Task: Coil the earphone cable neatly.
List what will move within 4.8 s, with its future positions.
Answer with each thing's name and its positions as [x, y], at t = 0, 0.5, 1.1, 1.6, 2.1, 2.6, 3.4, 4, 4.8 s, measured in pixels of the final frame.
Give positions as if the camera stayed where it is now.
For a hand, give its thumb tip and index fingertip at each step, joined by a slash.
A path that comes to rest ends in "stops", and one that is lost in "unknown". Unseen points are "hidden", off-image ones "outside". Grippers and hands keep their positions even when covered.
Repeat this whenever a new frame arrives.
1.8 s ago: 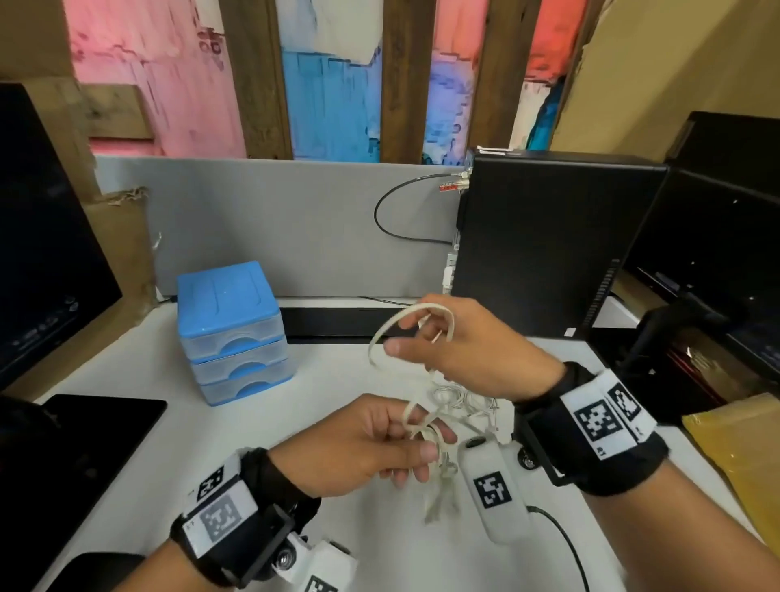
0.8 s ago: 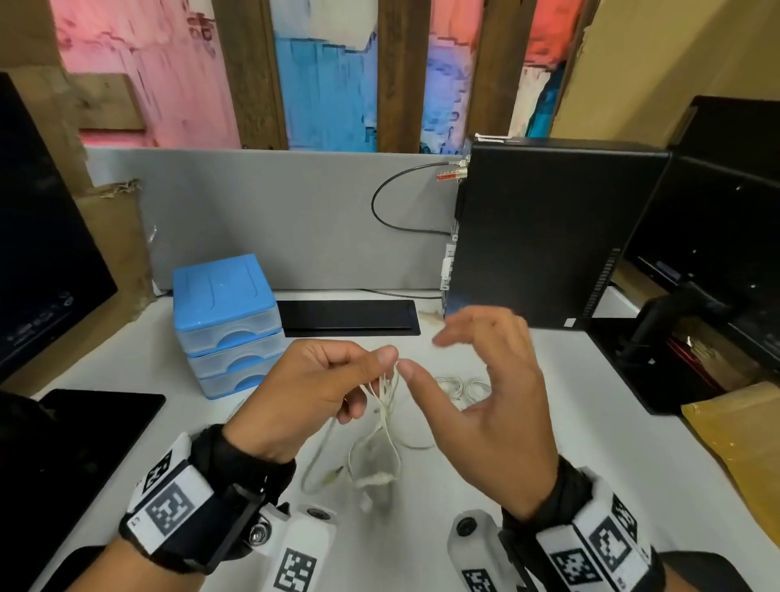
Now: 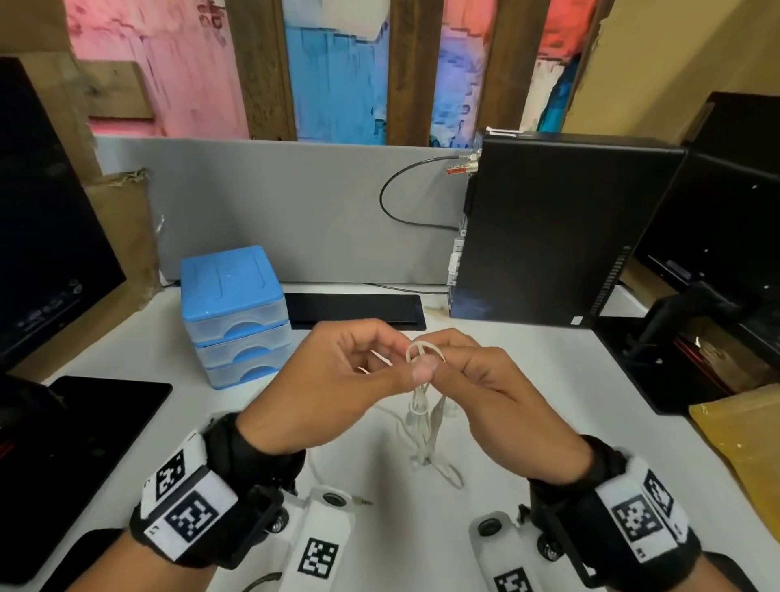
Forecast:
white flat-cable earphones: [422, 409] [417, 393] [407, 391] [431, 383] [424, 377] [417, 374] [429, 341] [420, 381] [404, 420]
left hand: [436, 365]/[424, 359] [410, 341]/[398, 343] [384, 321]/[389, 334] [436, 374]/[366, 369] [425, 385]/[423, 387] [402, 362]/[420, 368] [367, 322]/[373, 330] [390, 336]/[397, 331] [413, 352]/[415, 335]
right hand: [424, 356]/[400, 382] [444, 333]/[450, 357] [444, 331]/[454, 358] [482, 304]/[472, 326] [475, 313]/[469, 334] [462, 325]/[461, 337] [514, 290]/[500, 301] [488, 307]/[477, 332] [415, 380]/[416, 392]

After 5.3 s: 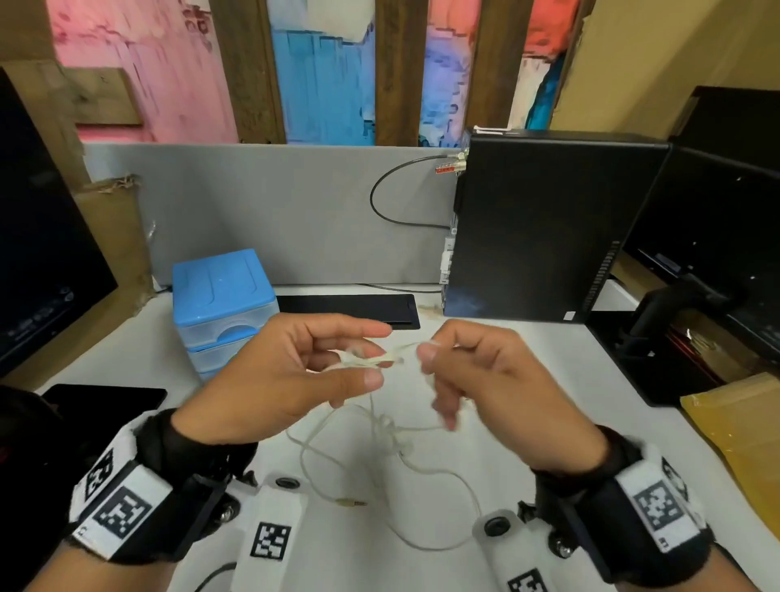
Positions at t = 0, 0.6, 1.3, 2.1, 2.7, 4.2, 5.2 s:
white flat-cable earphones: [380, 415] [394, 320] [361, 278] [384, 342] [415, 401] [419, 409] [422, 376]
left hand: [390, 377]/[391, 332] [337, 326]/[376, 333] [266, 266]/[284, 281] [361, 341]/[382, 330] [343, 376]/[349, 381] [427, 360]/[428, 343] [407, 373]/[422, 390]
right hand: [424, 349]/[433, 378] [457, 315]/[438, 327] [477, 293]/[450, 339] [379, 372]/[386, 314] [589, 313]/[592, 352] [437, 334]/[425, 390] [429, 370]/[425, 368]

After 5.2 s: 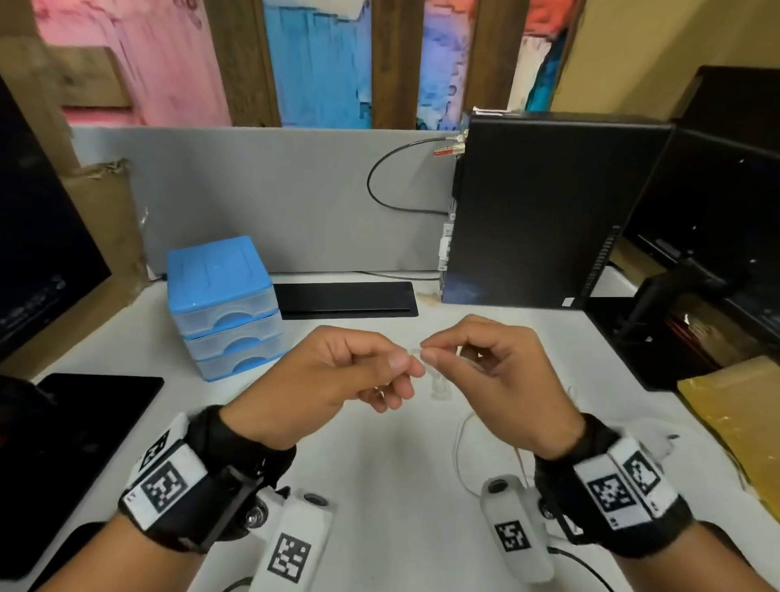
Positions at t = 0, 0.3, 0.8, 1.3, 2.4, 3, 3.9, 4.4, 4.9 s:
white flat-cable earphones: [420, 360] [381, 386] [420, 375] [403, 369] [356, 345] [368, 331] [359, 323] [417, 358] [335, 295]
left hand: [405, 357]/[420, 374] [375, 310]/[404, 310] [407, 357]/[437, 379] [394, 345]/[419, 370] [354, 312]/[380, 316] [363, 306]/[390, 314] [318, 281]/[379, 311] [386, 331]/[395, 380] [319, 277]/[352, 276]
right hand: [428, 354]/[423, 353] [378, 406]/[374, 407] [450, 330]/[438, 333] [432, 345]/[422, 369] [376, 416]/[358, 422] [369, 407]/[371, 426] [372, 403]/[360, 415] [413, 375]/[412, 389] [352, 444]/[327, 417]

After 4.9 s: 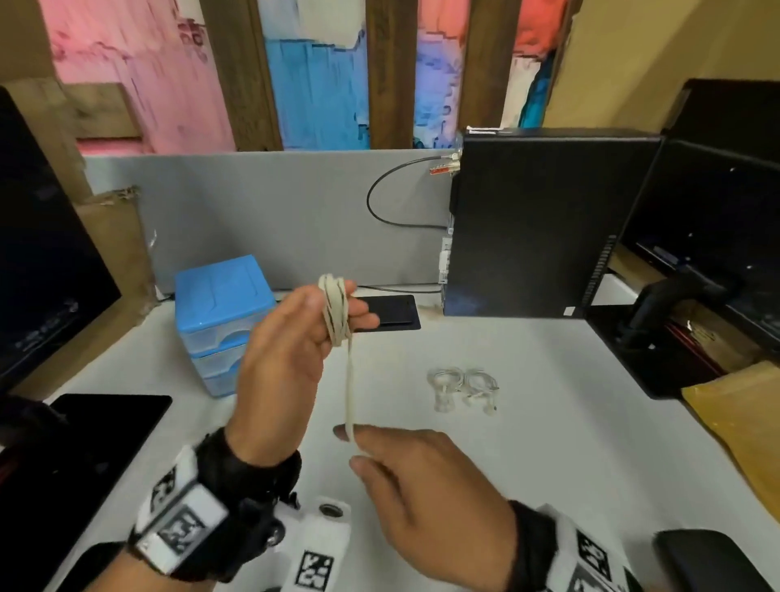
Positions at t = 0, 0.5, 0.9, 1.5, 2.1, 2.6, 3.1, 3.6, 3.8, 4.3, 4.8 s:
white flat-cable earphones: [335, 311] [393, 352] [377, 353] [362, 374] [387, 379] [399, 388] [439, 349] [436, 337] [421, 353] [413, 392] [409, 386]
left hand: [319, 296]/[351, 293] [392, 335]/[413, 354] [359, 324]/[397, 324] [340, 303]/[333, 355] [396, 328]/[367, 389] [401, 337]/[397, 389] [427, 368]/[457, 380] [423, 391]/[436, 366] [428, 399]/[439, 382] [413, 360]/[425, 355] [409, 400]/[418, 371]
right hand: [354, 457]/[330, 431] [426, 357]/[418, 372] [394, 395]/[408, 388] [365, 414]/[392, 399] [377, 404]/[365, 394] [390, 385]/[392, 401] [446, 341]/[449, 363] [449, 337]/[444, 358] [426, 354]/[424, 373] [416, 384]/[432, 411] [414, 381]/[430, 403]

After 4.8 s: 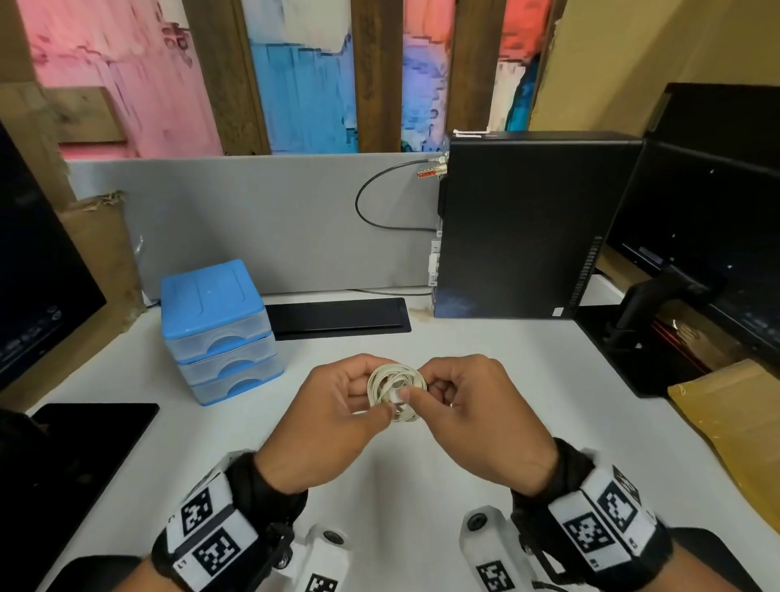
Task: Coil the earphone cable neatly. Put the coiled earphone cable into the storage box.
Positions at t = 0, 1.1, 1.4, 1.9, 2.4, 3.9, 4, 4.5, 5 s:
white flat-cable earphones: [396, 391] [392, 383] [392, 382] [399, 365] [386, 363] [225, 353] [226, 356] [210, 338] hidden
translucent plastic drawer: [219, 337] [219, 337] [219, 337] [219, 337] [219, 337] [187, 384] [191, 384] [183, 374] [209, 335]
left hand: [396, 405]/[406, 376] [385, 386]/[393, 386] [412, 391]/[401, 384] [388, 401]/[406, 384] [388, 406]/[398, 370] [242, 376]/[255, 381] [246, 376]/[258, 380] [237, 373]/[252, 367] [223, 331]/[252, 350]
right hand: [402, 386]/[417, 407] [403, 379]/[411, 398] [404, 381]/[409, 398] [409, 360]/[395, 354] [391, 356]/[381, 355] [234, 333]/[234, 327] [239, 335]/[236, 337] [193, 345]/[235, 357] [288, 321]/[300, 324]

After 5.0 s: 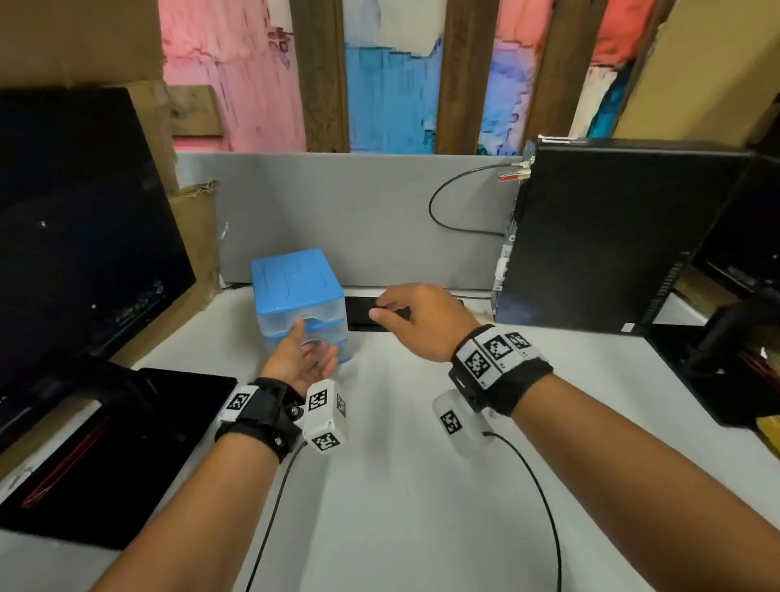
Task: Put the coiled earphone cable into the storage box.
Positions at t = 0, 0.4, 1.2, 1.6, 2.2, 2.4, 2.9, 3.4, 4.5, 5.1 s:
white coiled earphones: [506, 399] [506, 399] [453, 354] [317, 364] [320, 359] hidden hidden hidden hidden hidden
white coiled earphones: [535, 392] [535, 392] [535, 392] [535, 392] [535, 392] [535, 392] [532, 394] [513, 395] [323, 396] hidden
translucent plastic drawer: [310, 338] [311, 343] [327, 375] [321, 385] [326, 375] [324, 353] [314, 347] stops
translucent plastic drawer: [338, 354] [338, 354] [338, 354] [338, 354] [338, 354] [338, 354] [332, 377] [315, 391] [294, 409] [291, 400]
left hand: [303, 315]/[326, 337] [308, 324]/[325, 345] [341, 374]/[354, 387] [351, 387]/[366, 396] [347, 379]/[354, 384] [328, 348]/[340, 362] [327, 368]/[336, 377] [331, 384]/[337, 394] [343, 425]/[354, 429] [335, 414]/[344, 412]
right hand: [371, 311]/[379, 315] [525, 349]/[527, 360] [462, 340]/[465, 344] [326, 342]/[330, 344] [468, 322]/[472, 326] [549, 369]/[551, 374] [529, 387]/[538, 405] [519, 381]/[519, 384] [337, 378]/[336, 369] [319, 388]/[329, 396]

